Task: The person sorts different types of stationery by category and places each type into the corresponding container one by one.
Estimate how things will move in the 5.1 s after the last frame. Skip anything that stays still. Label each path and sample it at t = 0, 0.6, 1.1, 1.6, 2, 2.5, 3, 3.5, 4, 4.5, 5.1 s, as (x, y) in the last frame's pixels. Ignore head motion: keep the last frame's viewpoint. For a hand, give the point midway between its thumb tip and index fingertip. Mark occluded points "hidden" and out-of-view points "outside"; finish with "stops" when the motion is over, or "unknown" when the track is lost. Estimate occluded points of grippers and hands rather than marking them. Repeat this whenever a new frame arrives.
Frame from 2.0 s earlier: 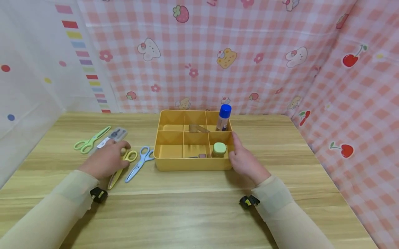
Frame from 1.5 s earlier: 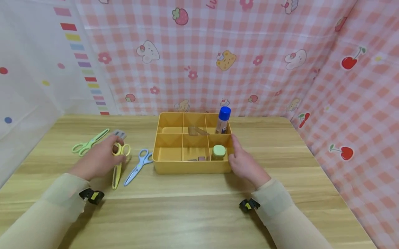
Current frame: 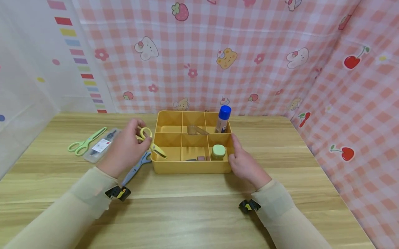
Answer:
yellow scissors: (153, 146) (157, 150) (159, 152) (162, 152) (163, 148) stops
left hand: (150, 132) (153, 137) (158, 139) (164, 144) (154, 134) (145, 146) (147, 157) (146, 160) (144, 164) stops

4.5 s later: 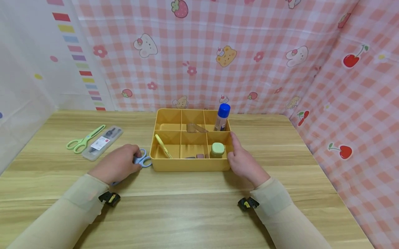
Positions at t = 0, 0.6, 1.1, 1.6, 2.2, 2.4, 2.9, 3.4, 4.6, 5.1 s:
blue scissors: (136, 163) (136, 165) (135, 166) (136, 167) (136, 167) (137, 167) (138, 166) (139, 164) (143, 158) (142, 160)
left hand: (144, 161) (144, 161) (143, 161) (145, 159) (146, 156) (145, 155) (145, 152) (144, 148) stops

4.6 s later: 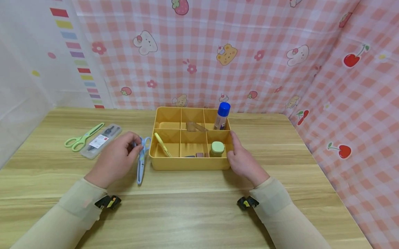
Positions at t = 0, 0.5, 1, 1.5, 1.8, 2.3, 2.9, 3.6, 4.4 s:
blue scissors: (142, 157) (142, 159) (142, 159) (142, 158) (141, 157) (141, 156) (142, 155) (143, 152) (149, 149)

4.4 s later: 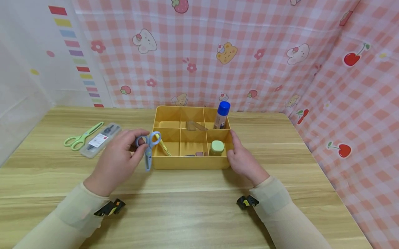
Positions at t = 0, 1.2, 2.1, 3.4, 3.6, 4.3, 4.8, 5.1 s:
blue scissors: (149, 148) (166, 142) (181, 141) (182, 145) (183, 144) (173, 135) (164, 132) (166, 139)
left hand: (150, 140) (163, 138) (174, 144) (177, 148) (177, 148) (164, 138) (157, 136) (160, 141)

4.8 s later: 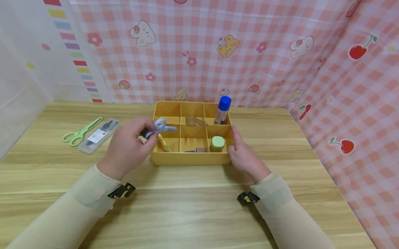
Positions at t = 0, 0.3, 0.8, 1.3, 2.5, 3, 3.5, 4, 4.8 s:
blue scissors: (163, 129) (166, 136) (165, 142) stops
green scissors: (81, 132) (81, 132) (81, 132) (81, 132) (82, 132) (76, 133) (83, 118) (142, 131) (156, 134)
left hand: (156, 133) (159, 138) (160, 141) (140, 128) (86, 135) (80, 137) (92, 121) (144, 132) (158, 135)

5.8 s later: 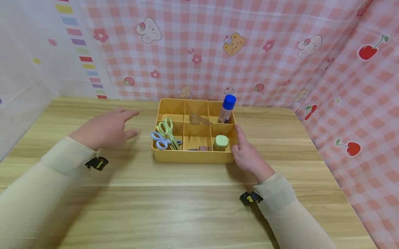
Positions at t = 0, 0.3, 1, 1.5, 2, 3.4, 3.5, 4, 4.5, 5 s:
clear plastic compass case: (106, 130) (106, 130) (108, 130) (109, 130) (109, 129) (157, 114) (158, 114) (162, 114) (165, 116) (167, 117)
left hand: (141, 122) (122, 130) (115, 132) (113, 131) (114, 129) (160, 119) (160, 119) (162, 118) (165, 118) (167, 119)

